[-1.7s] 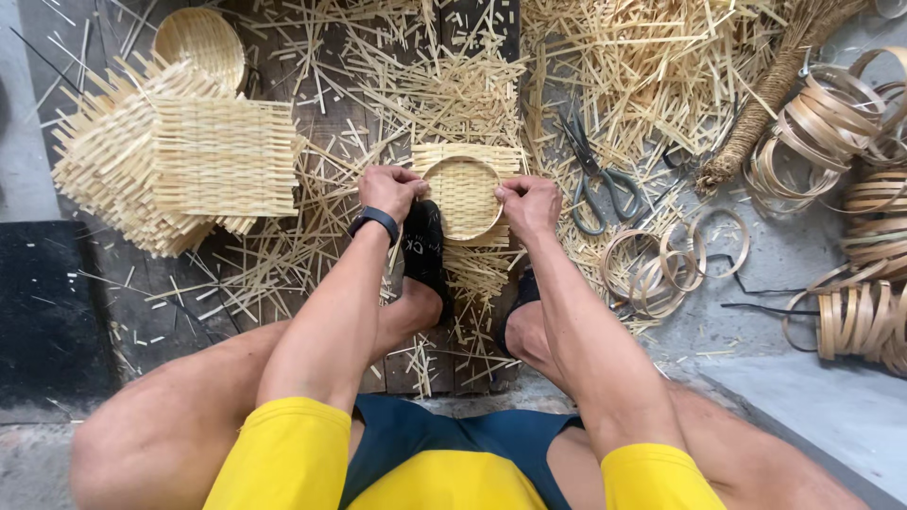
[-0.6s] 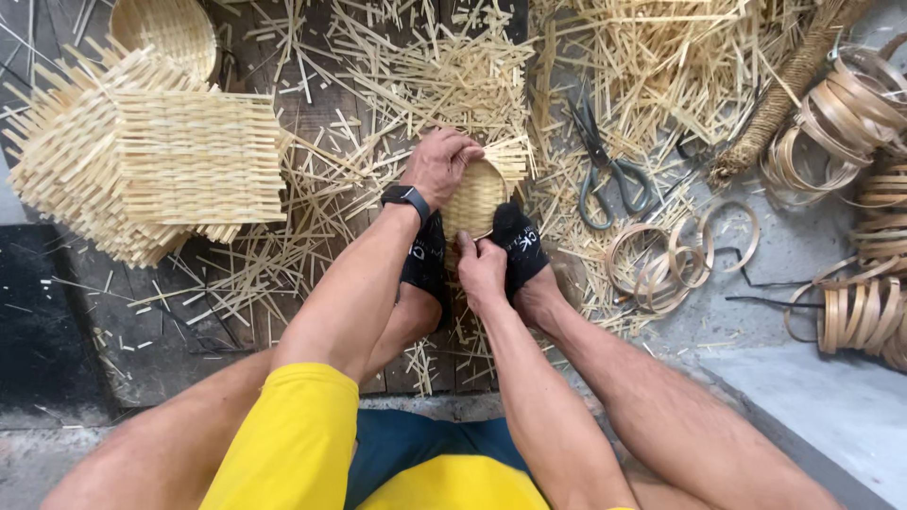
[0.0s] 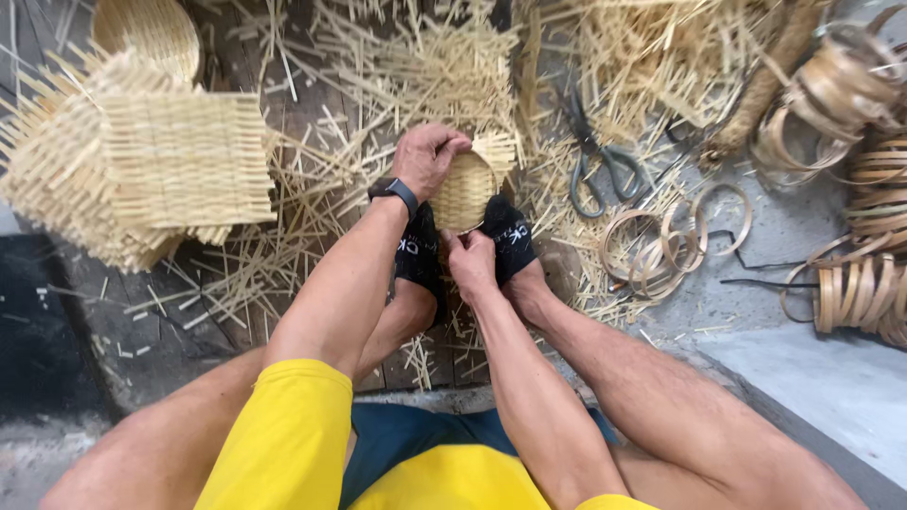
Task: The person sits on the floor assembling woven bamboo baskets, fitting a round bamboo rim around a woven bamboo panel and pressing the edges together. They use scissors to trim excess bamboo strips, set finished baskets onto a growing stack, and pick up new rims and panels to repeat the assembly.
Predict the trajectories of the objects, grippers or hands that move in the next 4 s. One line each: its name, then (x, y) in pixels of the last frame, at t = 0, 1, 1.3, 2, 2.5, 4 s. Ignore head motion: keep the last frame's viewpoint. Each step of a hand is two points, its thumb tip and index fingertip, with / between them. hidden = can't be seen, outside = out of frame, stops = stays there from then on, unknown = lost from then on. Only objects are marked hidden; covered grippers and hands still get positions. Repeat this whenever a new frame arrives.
round bamboo rim: (459, 191) (462, 190) (464, 190) (455, 192) (462, 159) (468, 170)
woven bamboo panel: (462, 190) (460, 191) (464, 191) (455, 193) (462, 153) hidden
large metal scissors: (591, 149) (591, 149) (591, 149) (591, 149) (591, 149) (540, 191)
round wooden mold with handle: hidden hidden hidden hidden (470, 196) (468, 170)
left hand: (463, 143)/(464, 143) (466, 134)/(461, 140) (472, 133)/(461, 147) (422, 149)/(420, 172) (449, 147)/(436, 120) (477, 196)/(476, 151)
right hand: (442, 231)/(444, 239) (485, 155)/(494, 173) (487, 150)/(496, 166) (432, 138)/(451, 152) (699, 101)/(717, 111) (526, 229)/(539, 235)

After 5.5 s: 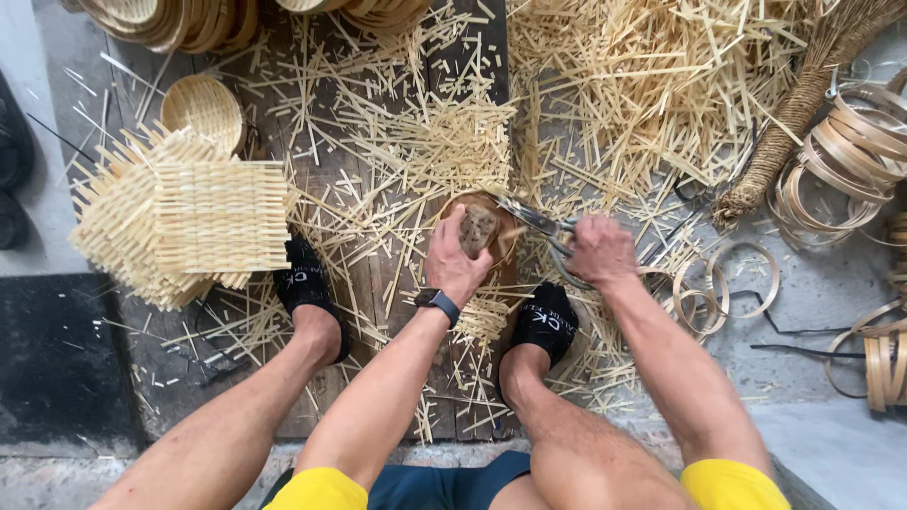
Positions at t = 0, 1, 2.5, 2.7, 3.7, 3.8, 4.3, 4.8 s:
round bamboo rim: (473, 231) (465, 235) (472, 235) (469, 238) (472, 247) (471, 246) (477, 253) (481, 262)
large metal scissors: (548, 227) (546, 231) (537, 226) (541, 231) (532, 232) (532, 232) (596, 203) (596, 203)
round wooden mold with handle: (475, 229) (467, 236) (474, 236) (471, 240) (473, 248) (472, 248) (475, 264) (479, 273)
left hand: (484, 250)/(460, 206) (493, 261)/(451, 211) (481, 261)/(473, 215) (462, 264)/(481, 224) (471, 280)/(492, 252) (469, 278)/(490, 253) (480, 233)/(480, 220) (482, 229)/(479, 215)
right hand: (570, 236)/(590, 233) (573, 240)/(588, 235) (556, 246)/(578, 231) (568, 237)/(581, 237) (547, 252)/(569, 236) (553, 248)/(574, 240) (525, 263)/(534, 242) (504, 255)/(511, 249)

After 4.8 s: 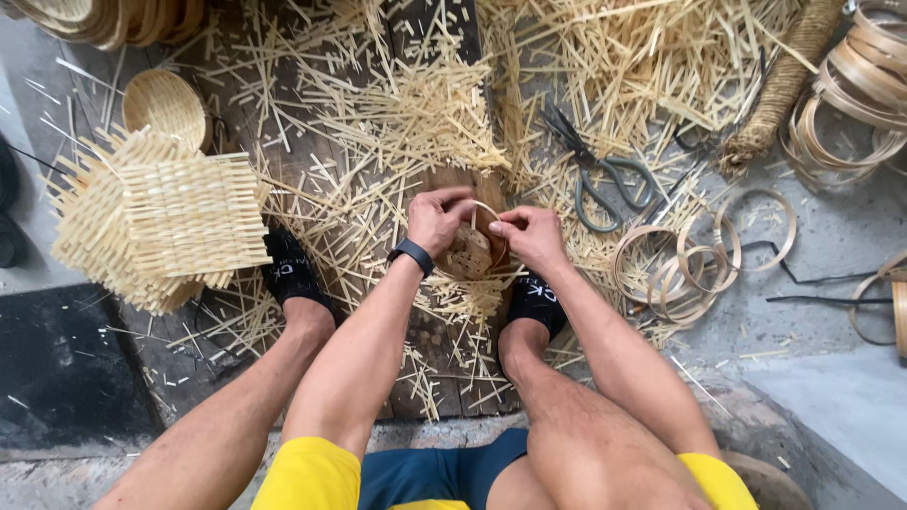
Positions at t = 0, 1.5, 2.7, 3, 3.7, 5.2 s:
round bamboo rim: (472, 234) (466, 224) (460, 245) (462, 227) (436, 224) outside
woven bamboo panel: hidden hidden (460, 243) (462, 223) (439, 220) outside
round wooden mold with handle: (471, 245) (476, 224) (480, 260) (478, 240) (475, 241) (497, 225)
left hand: (469, 199)/(465, 184) (457, 252)/(441, 235) (455, 248)/(478, 224) (463, 233)/(460, 199) (477, 208)/(475, 192) (426, 145)/(427, 169)
right hand: (495, 223)/(503, 217) (502, 247)/(504, 251) (503, 234)/(502, 229) (499, 238)/(514, 209) (469, 236)/(472, 240) (521, 232)/(501, 227)

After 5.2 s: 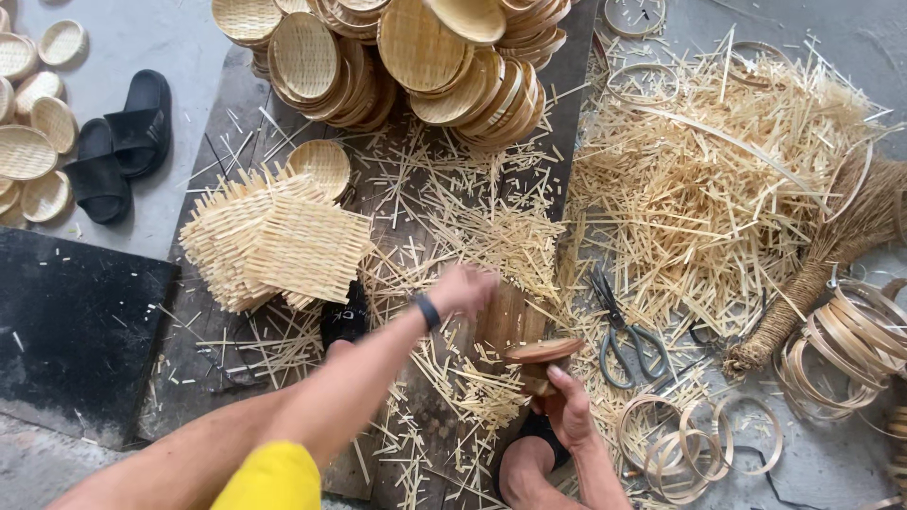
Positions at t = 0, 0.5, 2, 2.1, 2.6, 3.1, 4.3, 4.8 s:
round wooden mold with handle: (544, 354) (499, 321) (496, 328) hidden hidden hidden hidden hidden
woven bamboo panel: (308, 246) (308, 246) (456, 256) (497, 321) (498, 329) (481, 331) (503, 331) (503, 331)
round bamboo rim: (747, 435) (747, 435) (747, 435) (747, 435) (747, 435) (747, 435) (558, 456) (525, 354)
left hand: (501, 274)/(491, 291) (471, 310)/(463, 286) (443, 293)/(448, 288) (481, 349)/(502, 341) (467, 324)/(460, 313) (457, 331)/(443, 308) (542, 314)/(535, 391) (498, 296)/(514, 337)
right hand: (553, 369)/(534, 359) (524, 342)/(518, 341) (573, 335)/(547, 329) (564, 334)/(545, 328) (527, 343)/(533, 335) (588, 351)/(597, 344) (550, 405)/(554, 392) (518, 350)/(540, 327)

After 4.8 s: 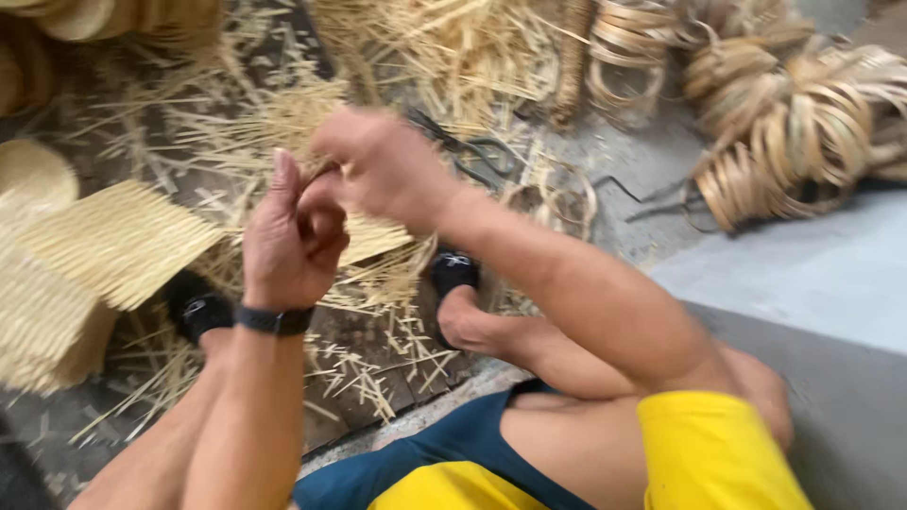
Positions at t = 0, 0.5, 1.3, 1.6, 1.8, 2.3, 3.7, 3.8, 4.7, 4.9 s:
woven bamboo panel: (364, 231) (364, 231) (364, 231) (364, 231) (364, 231) (364, 231) (351, 204) (350, 204) stops
round bamboo rim: (333, 198) (343, 199) (350, 206) (350, 208) (346, 207) (348, 206) (359, 214) (358, 214) (362, 218) (355, 212)
left hand: (251, 155)/(306, 188) (277, 152)/(273, 176) (305, 213)/(301, 199) (304, 218)/(300, 206) (304, 216)/(297, 205) (308, 213)/(298, 208) (343, 165)/(340, 164) (342, 162)/(339, 162) (347, 163)/(344, 171) (347, 165)/(343, 161)
right hand: (307, 193)/(315, 160) (361, 127)/(370, 164) (375, 186)/(376, 173) (382, 190)/(381, 180) (382, 188)/(381, 179) (382, 190)/(384, 183) (367, 245)/(371, 263) (364, 244)/(365, 260) (372, 184)/(378, 185) (398, 149)/(413, 159)

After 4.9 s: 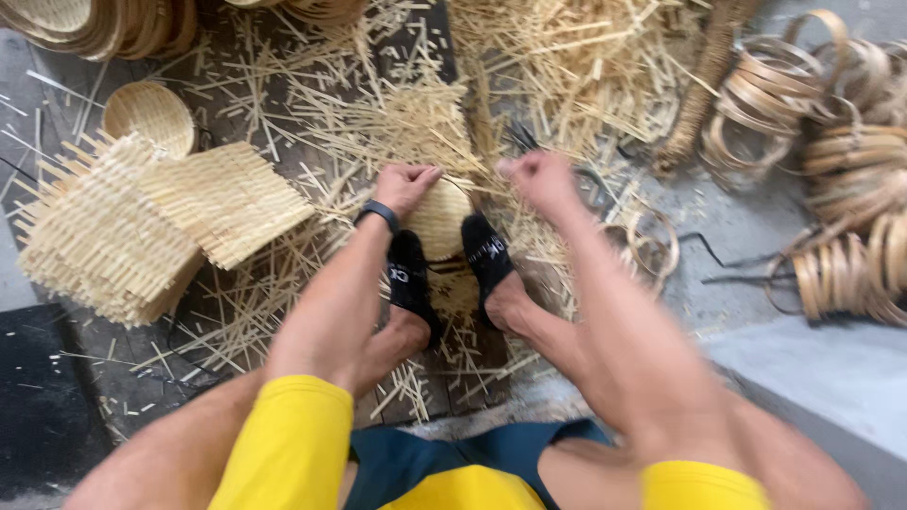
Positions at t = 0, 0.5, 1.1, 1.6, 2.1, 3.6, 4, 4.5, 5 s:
large metal scissors: (546, 159) (546, 159) (549, 191) (503, 208) (503, 201) (494, 190) (497, 192) (503, 190) (498, 195)
round wooden mold with handle: (444, 262) (427, 214) (435, 210) stops
left hand: (444, 172)/(440, 166) (431, 266)/(441, 249) (440, 227)/(443, 178) (456, 224)/(431, 203) (450, 230)/(434, 198) (442, 237)/(440, 195) (428, 239)/(445, 204) (448, 232)/(416, 190) (451, 235)/(413, 189)
right hand: (500, 168)/(511, 180) (573, 201)/(581, 189) (535, 234)/(544, 231) (523, 230)/(540, 218) (527, 203)/(541, 206) (520, 206)/(535, 194) (520, 212)/(538, 193) (523, 213)/(543, 198) (514, 217)/(540, 198)

